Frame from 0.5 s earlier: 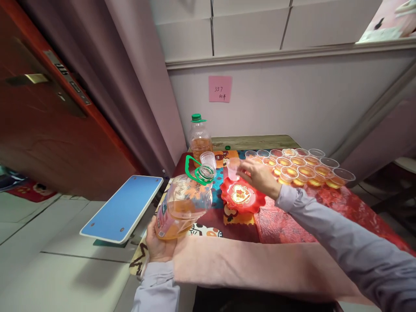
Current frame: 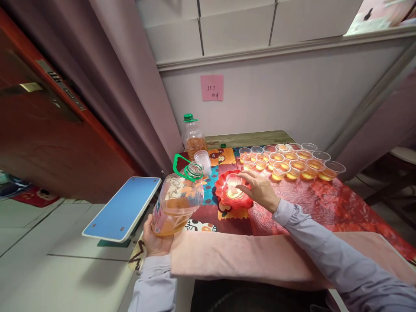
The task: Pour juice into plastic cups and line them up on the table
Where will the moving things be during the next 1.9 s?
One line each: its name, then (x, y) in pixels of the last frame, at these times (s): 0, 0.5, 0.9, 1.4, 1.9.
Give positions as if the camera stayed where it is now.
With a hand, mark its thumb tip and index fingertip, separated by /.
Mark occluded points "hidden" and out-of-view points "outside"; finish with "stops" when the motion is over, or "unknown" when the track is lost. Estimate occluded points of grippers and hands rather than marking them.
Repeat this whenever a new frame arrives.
open juice bottle with green handle: hidden (176, 202) (177, 202) (183, 201) (187, 196)
right hand: (236, 185)/(235, 177) (231, 187)/(234, 172) (229, 184)/(238, 166) (207, 200)/(211, 178) (216, 194)/(214, 180)

